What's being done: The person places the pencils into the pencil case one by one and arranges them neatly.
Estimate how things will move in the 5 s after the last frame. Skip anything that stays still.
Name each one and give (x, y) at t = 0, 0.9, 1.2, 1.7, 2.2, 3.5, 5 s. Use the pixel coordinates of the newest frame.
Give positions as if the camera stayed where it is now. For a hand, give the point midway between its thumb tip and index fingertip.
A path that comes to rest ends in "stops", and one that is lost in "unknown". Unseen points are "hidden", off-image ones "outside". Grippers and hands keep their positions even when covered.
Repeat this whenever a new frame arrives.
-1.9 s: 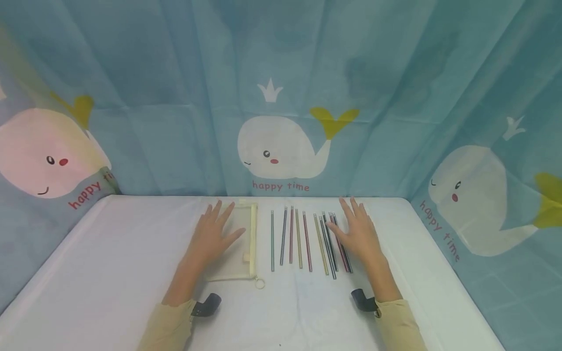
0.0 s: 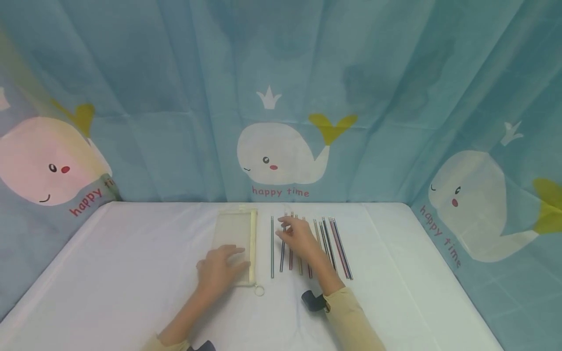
right hand: (271, 227) (262, 232) (261, 233) (263, 234) (264, 234) (269, 227) (261, 232)

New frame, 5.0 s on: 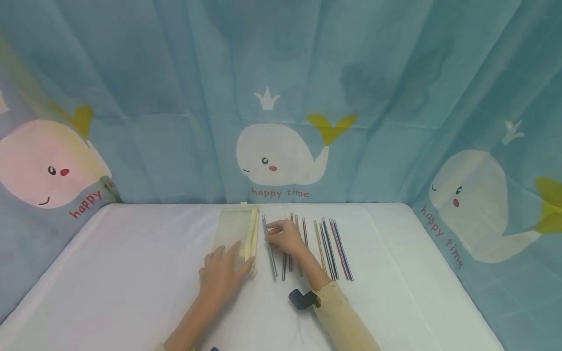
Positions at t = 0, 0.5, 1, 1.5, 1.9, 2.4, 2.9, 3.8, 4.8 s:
teal green pencil: (270, 248) (265, 248) (257, 245) (249, 243) (235, 243) (217, 243) stops
right hand: (260, 233) (254, 233) (248, 230) (244, 229) (243, 229) (253, 228) (264, 229) (276, 230) (270, 236)

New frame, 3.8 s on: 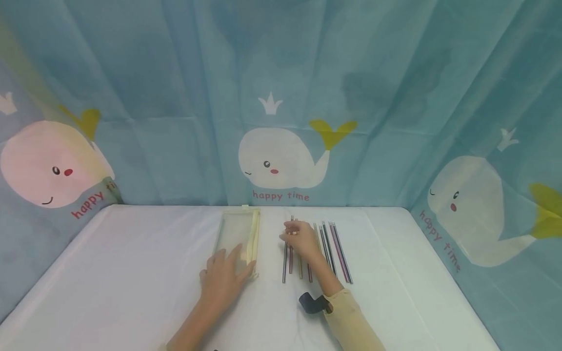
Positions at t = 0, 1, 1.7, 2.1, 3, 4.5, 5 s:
dark blue pencil: (285, 252) (281, 252) (278, 251) (278, 250) (278, 248) (272, 249) (265, 247)
right hand: (276, 232) (271, 238) (269, 242) (271, 242) (271, 239) (265, 239) (258, 239)

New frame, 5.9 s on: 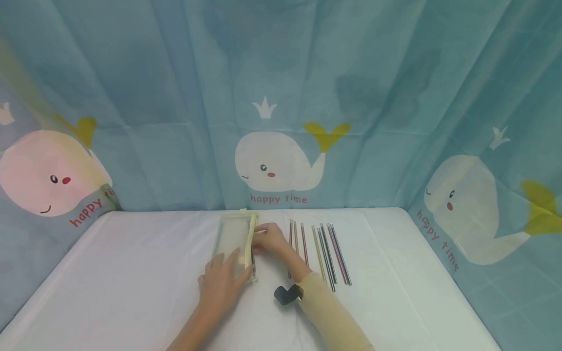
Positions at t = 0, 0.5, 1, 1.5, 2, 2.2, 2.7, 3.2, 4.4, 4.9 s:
dark blue pencil: (252, 249) (236, 248) (220, 248) stops
right hand: (245, 237) (243, 239) (247, 238) (258, 236) (272, 233) (276, 232) (280, 232) (277, 236) stops

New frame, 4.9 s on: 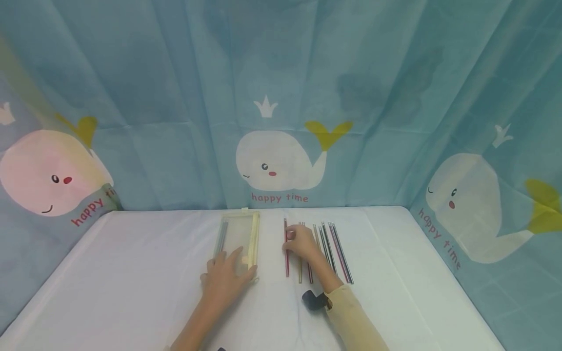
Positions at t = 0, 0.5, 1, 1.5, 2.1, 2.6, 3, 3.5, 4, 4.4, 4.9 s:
red pencil: (286, 248) (287, 246) (285, 244) (281, 245) (276, 247) (267, 250) (262, 249) (257, 249) (245, 248) (236, 248) (224, 248)
right hand: (279, 239) (280, 237) (278, 235) (275, 235) (267, 239) (258, 242) (252, 240) (248, 239) (246, 239) (246, 239) (259, 238)

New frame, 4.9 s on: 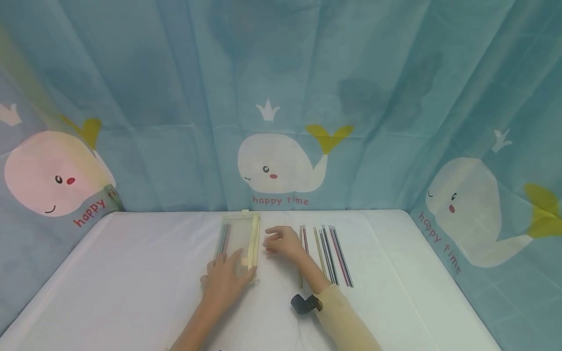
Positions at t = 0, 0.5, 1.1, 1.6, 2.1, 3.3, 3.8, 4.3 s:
right hand: (259, 240) (275, 237) (288, 233) (293, 236) (290, 240) (286, 245) (289, 242) (289, 240)

